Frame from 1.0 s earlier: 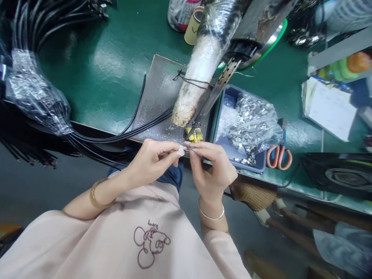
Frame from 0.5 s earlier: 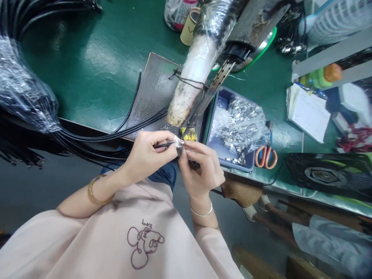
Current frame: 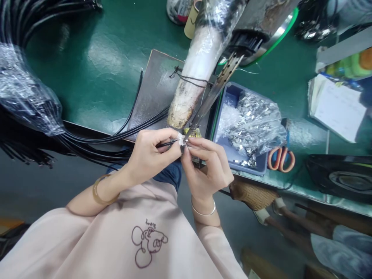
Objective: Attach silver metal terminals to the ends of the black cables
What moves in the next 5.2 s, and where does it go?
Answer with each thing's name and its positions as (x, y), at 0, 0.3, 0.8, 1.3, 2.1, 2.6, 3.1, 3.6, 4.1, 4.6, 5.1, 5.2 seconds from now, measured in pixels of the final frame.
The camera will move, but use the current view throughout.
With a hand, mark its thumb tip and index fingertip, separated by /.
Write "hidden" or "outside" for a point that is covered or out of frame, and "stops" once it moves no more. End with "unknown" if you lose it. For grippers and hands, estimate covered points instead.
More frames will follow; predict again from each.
black cable: (166, 143) (164, 143) (172, 153) (162, 150) (164, 145) (165, 152) (172, 163) (160, 189) (158, 159) (163, 161) (164, 154) (164, 156)
thin solder wire: hidden hidden (194, 148) hidden hidden (191, 145) (207, 151) (224, 126) (225, 121) (228, 103) (226, 104) (219, 114)
silver metal terminal: (185, 141) (183, 142) (187, 149) (183, 146) (184, 140) (185, 145) (191, 161) (178, 203) (179, 165) (187, 165) (183, 153) (181, 157)
left hand: (177, 143)/(180, 151) (177, 143)/(177, 152) (179, 152)/(180, 157) (177, 150)/(177, 157) (177, 143)/(178, 152) (179, 149)/(181, 157) (182, 162)/(177, 173) (170, 198)/(166, 205) (178, 173)/(170, 171) (184, 170)/(179, 172) (179, 157)/(176, 159) (178, 157)/(173, 158)
right hand: (186, 147)/(185, 151) (185, 150)/(185, 158) (193, 149)/(193, 154) (186, 152)/(186, 157) (184, 148)/(185, 152) (188, 150)/(190, 152) (208, 164)/(207, 166) (224, 137)/(224, 140) (222, 139)/(225, 143) (229, 139)/(229, 141) (238, 143)/(240, 149) (230, 150)/(231, 154)

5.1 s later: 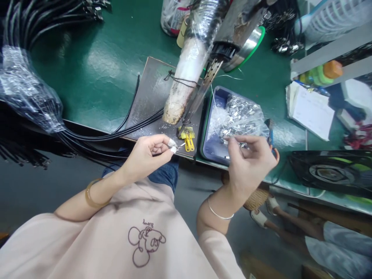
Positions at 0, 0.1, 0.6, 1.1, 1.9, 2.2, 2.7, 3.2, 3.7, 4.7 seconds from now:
black cable: (160, 150) (161, 151) (165, 153) (165, 155) (159, 150) (159, 146) (161, 137) (162, 142) hidden hidden
black cable: (134, 98) (134, 98) (134, 98) (134, 98) (134, 98) (134, 98) (134, 98) (134, 98) (134, 98) (113, 104)
thin solder wire: (214, 105) (209, 113) (184, 147) (189, 140) (201, 141) (180, 147) (181, 138) (182, 144) (201, 133) (223, 95)
silver metal terminal: (177, 148) (176, 152) (179, 153) (181, 152) (178, 148) (177, 143) (179, 135) (178, 140) hidden hidden
left hand: (174, 152)/(172, 154) (173, 152)/(169, 153) (171, 152)/(166, 160) (170, 154)/(167, 163) (174, 153)/(171, 162) (174, 147)/(175, 152) (173, 139)/(175, 142) (173, 146)/(174, 149) (163, 165)/(163, 161) (114, 120)/(114, 122)
right hand: (227, 139)/(229, 144) (219, 144)/(221, 148) (187, 146)/(181, 158) (186, 147)/(184, 160) (213, 154)/(212, 154) (180, 150)/(180, 154) (181, 142)/(181, 147) (181, 148)/(183, 153) (198, 151)/(203, 155) (232, 146)/(234, 154)

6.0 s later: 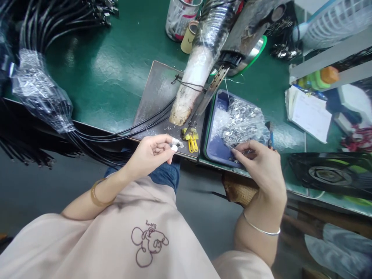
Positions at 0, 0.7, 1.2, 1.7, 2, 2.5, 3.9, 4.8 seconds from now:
black cable: (162, 147) (163, 151) (163, 149) (161, 153) (172, 165) (167, 160) (165, 157) (162, 144)
thin solder wire: hidden (229, 96) (229, 95) (229, 95) (230, 92) (231, 95) hidden (187, 147)
silver metal terminal: hidden hidden hidden hidden hidden (236, 148) (184, 154) (183, 143)
left hand: (178, 151)/(177, 150) (178, 159)/(183, 156) (179, 157)/(182, 154) (179, 161)/(174, 163) (182, 167)/(186, 164) (185, 166)/(182, 169) (179, 153)/(175, 165) (180, 144)/(176, 153)

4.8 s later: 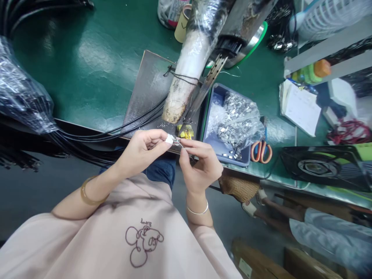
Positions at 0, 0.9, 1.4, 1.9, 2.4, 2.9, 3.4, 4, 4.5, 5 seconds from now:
thin solder wire: (181, 146) (182, 141) (182, 141) (182, 141) (180, 138) (180, 142) stops
left hand: (174, 143)/(170, 153) (176, 135)/(169, 145) (174, 137)/(172, 145) (174, 137)/(172, 147) (174, 139)/(175, 145) (174, 139)/(172, 147) (173, 138)/(173, 145) (175, 139)/(174, 146) (173, 139)/(173, 146) (176, 144)/(174, 152)

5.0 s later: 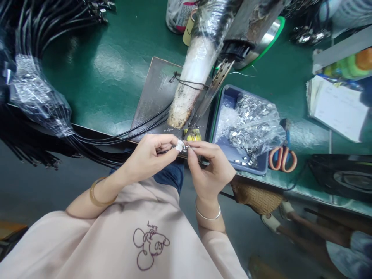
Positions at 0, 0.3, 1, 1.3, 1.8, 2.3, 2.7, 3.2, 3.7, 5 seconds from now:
black cable: (166, 149) (164, 146) (165, 148) (165, 157) (158, 159) (129, 180) (158, 154) (166, 157) (169, 157) (167, 141)
thin solder wire: (189, 146) (187, 144) (189, 146) (189, 153) (208, 134) (222, 120) (208, 133) (187, 150) (188, 151) (186, 143)
silver metal terminal: (185, 146) (184, 142) (186, 146) (185, 154) (177, 159) (177, 158) (177, 158) (182, 156) (184, 157) (184, 139)
left hand: (182, 148)/(179, 157) (180, 145)/(178, 153) (183, 149)/(179, 157) (179, 155)/(175, 165) (177, 161)/(170, 174) (175, 183)/(175, 192) (173, 159)/(171, 165) (173, 157)/(172, 162) (173, 157)/(174, 162) (181, 146)/(182, 147)
right hand: (188, 149)/(189, 152) (187, 148)/(185, 152) (188, 149)/(188, 153) (192, 152)/(193, 155) (179, 162)/(177, 164) (223, 141)/(226, 145) (215, 156)/(216, 160) (189, 151)/(184, 158) (188, 151)/(185, 160) (186, 147)/(185, 151)

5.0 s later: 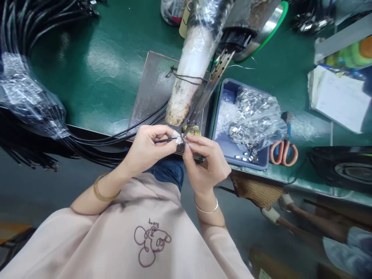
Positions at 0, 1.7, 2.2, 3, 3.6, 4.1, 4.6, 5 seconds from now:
black cable: hidden (152, 114) (146, 95) (169, 170) (162, 153) (163, 156) (167, 191) (162, 153)
thin solder wire: (185, 140) (234, 86) (231, 97) (222, 126) (191, 134) (197, 130) (202, 125) (203, 122)
silver metal terminal: hidden hidden hidden (231, 171) (184, 148) (180, 150) (181, 153) (183, 156)
left hand: (180, 144)/(181, 145) (152, 130)/(155, 125) (136, 109)/(141, 106) (185, 177)/(181, 179) (184, 156)/(178, 156) (184, 158)/(177, 162) (182, 195)/(180, 205) (185, 157)/(178, 160)
right hand: (185, 145)/(184, 149) (242, 141)/(247, 147) unknown

